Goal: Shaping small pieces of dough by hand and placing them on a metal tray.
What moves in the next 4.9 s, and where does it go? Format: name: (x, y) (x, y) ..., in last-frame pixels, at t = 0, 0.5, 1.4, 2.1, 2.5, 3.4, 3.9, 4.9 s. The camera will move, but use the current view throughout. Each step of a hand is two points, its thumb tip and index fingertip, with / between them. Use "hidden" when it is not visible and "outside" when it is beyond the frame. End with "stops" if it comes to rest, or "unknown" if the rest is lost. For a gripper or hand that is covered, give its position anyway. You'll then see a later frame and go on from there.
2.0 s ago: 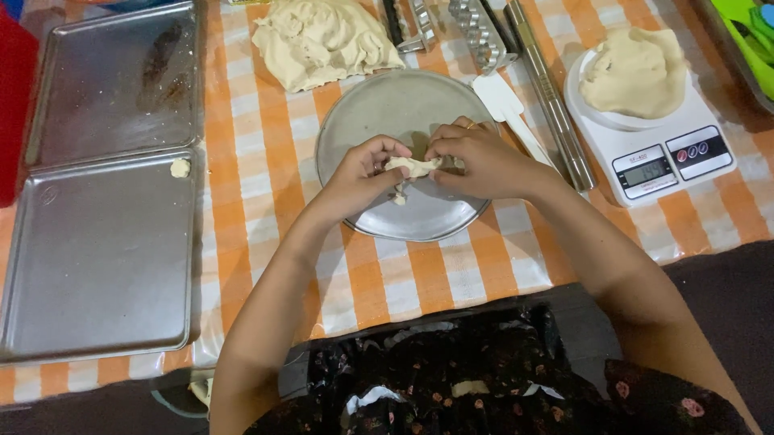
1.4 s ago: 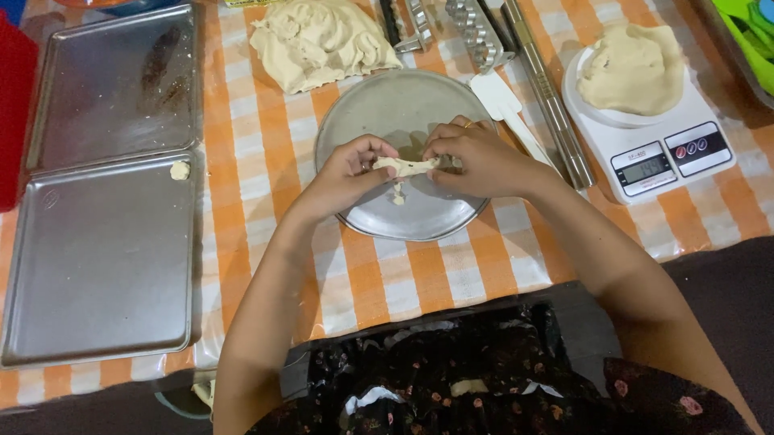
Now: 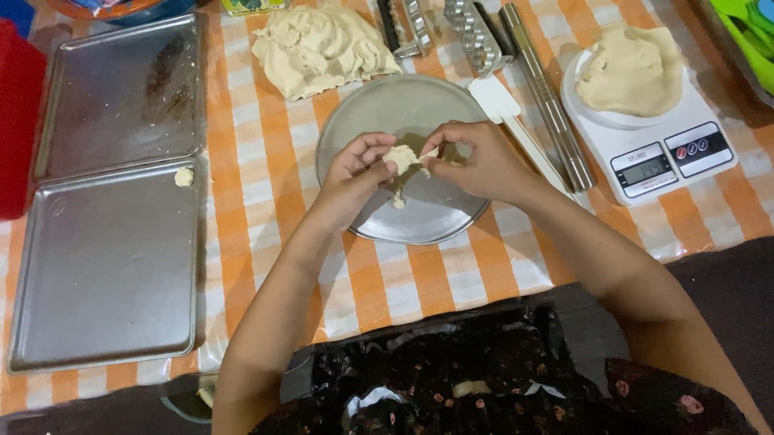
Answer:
small flower-shaped dough piece: (400, 157) (390, 146) (401, 165) (403, 180) (396, 160) (400, 174) (402, 176) (402, 180)
left hand: (395, 166)/(395, 140) (382, 150)/(380, 129) (411, 179)/(388, 133) (412, 194)/(412, 153) (402, 173)/(395, 141) (406, 193)/(403, 148) (409, 196)/(407, 147) (408, 197)/(408, 145)
right hand: (426, 166)/(421, 156) (411, 178)/(408, 170) (419, 169)/(410, 162) (417, 172)/(415, 176) (422, 164)/(418, 164) (428, 151)/(420, 140) (418, 176)/(412, 170) (415, 177)/(407, 172)

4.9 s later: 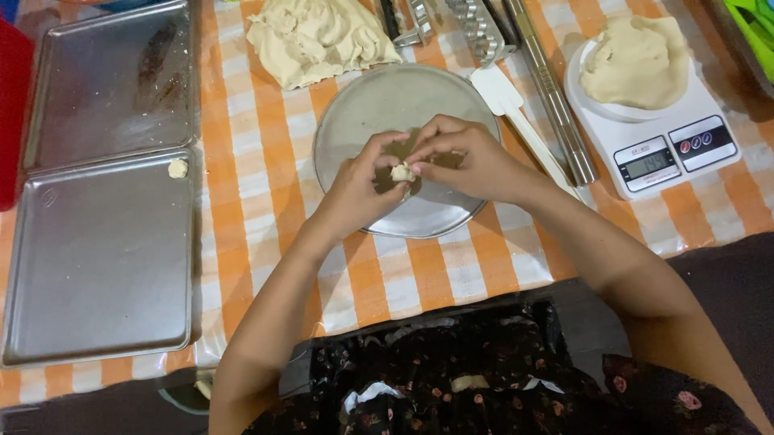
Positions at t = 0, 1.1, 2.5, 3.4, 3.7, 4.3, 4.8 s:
small flower-shaped dough piece: (403, 173) (408, 174) (402, 149) (389, 136) (385, 132) (392, 147) (398, 152)
left hand: (408, 191)/(409, 137) (413, 187)/(415, 167) (399, 160)/(399, 140) (372, 139)/(382, 129) (370, 137)/(375, 122) (394, 156)/(392, 133) (404, 163)/(402, 141)
right hand: (416, 170)/(408, 165) (426, 163)/(415, 149) (414, 148)/(415, 146) (415, 149)/(420, 153) (414, 152)/(419, 158) (410, 156)/(409, 140) (411, 155)/(411, 151)

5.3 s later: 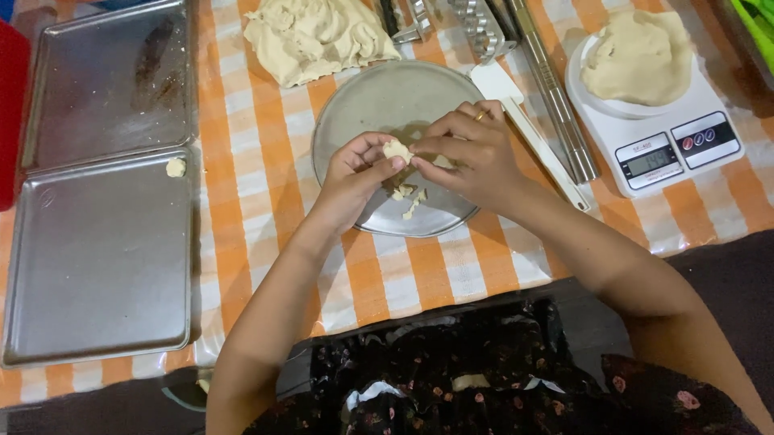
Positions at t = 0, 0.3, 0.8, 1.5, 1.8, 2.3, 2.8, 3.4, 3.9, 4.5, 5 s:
small flower-shaped dough piece: (397, 151) (400, 155) (393, 148) (388, 141) (388, 141) (398, 151) (396, 151) (385, 135) (391, 138) (396, 142) (399, 143)
left hand: (405, 160)/(401, 140) (409, 167)/(406, 148) (400, 156)/(395, 140) (389, 148)/(383, 134) (389, 150)/(383, 136) (405, 162)/(395, 143) (404, 159)/(396, 144) (374, 139)/(375, 127) (388, 147)/(384, 125) (391, 145)/(390, 132) (392, 146)/(390, 127)
right hand: (408, 150)/(410, 152) (412, 148)/(416, 152) (414, 149)/(418, 154) (408, 159)/(420, 159) (408, 161)/(415, 158) (420, 158)/(415, 157) (413, 160)/(421, 163) (404, 169)/(413, 173) (419, 154)/(401, 125) (424, 155)/(402, 121) (415, 150)/(408, 139)

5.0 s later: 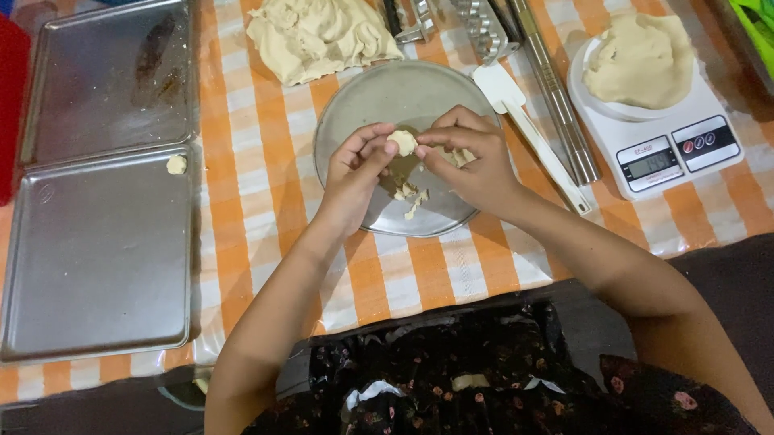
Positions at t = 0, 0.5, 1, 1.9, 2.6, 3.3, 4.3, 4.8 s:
left hand: (394, 145)/(393, 126) (400, 152)/(394, 132) (412, 157)/(408, 137) (399, 147)/(396, 133) (403, 151)/(395, 134) (397, 146)/(388, 122) (411, 164)/(386, 125) (408, 169)/(393, 131)

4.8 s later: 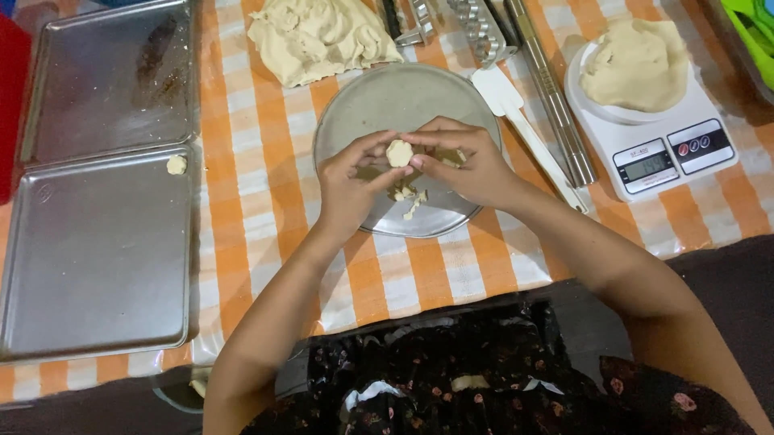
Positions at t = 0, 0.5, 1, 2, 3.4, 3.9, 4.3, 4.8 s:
small flower-shaped dough piece: (399, 152) (402, 150) (404, 148) (408, 156) (148, 165) stops
left hand: (407, 170)/(392, 132) (399, 166)/(393, 131) (401, 166)/(396, 132) (401, 165)/(400, 140) (149, 170)/(137, 159) (149, 164)/(144, 157) (148, 163)/(146, 154) (159, 168)/(150, 152)
right hand: (414, 160)/(402, 136) (412, 163)/(407, 127) (412, 165)/(407, 131) (411, 161)/(411, 137) (401, 171)/(399, 154) (402, 171)/(402, 160) stops

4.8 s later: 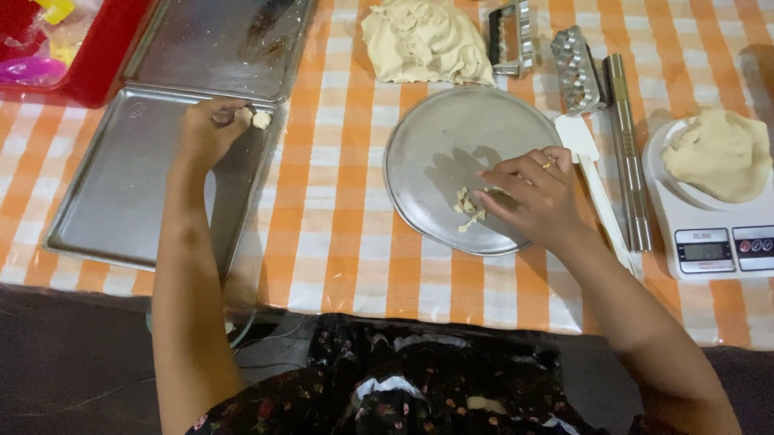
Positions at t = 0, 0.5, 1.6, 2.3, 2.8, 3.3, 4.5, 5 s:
small flower-shaped dough piece: (243, 116) (243, 115) (264, 116) stops
flat strip of dough: (502, 188) (502, 188) (502, 188) (507, 192) (517, 168) (488, 180) (506, 164) (514, 174)
small torn dough piece: hidden hidden hidden hidden hidden hidden (468, 186) (464, 162)
bunch of dough scraps: (468, 208) (468, 208) (484, 217) (492, 199) stops
left hand: (245, 120)/(243, 103) (242, 126)/(239, 105) (480, 224)/(486, 216) (472, 196)/(478, 185) (471, 194)/(482, 176) (487, 211)/(484, 175) (475, 191)/(477, 181) (460, 171)/(464, 156)
right hand: (477, 184)/(482, 178) (477, 184)/(482, 179) (544, 147)/(537, 136) (511, 204)/(511, 177) (531, 177)/(534, 134) (500, 187)/(513, 140) (516, 171)/(541, 130) (517, 188)/(505, 164)

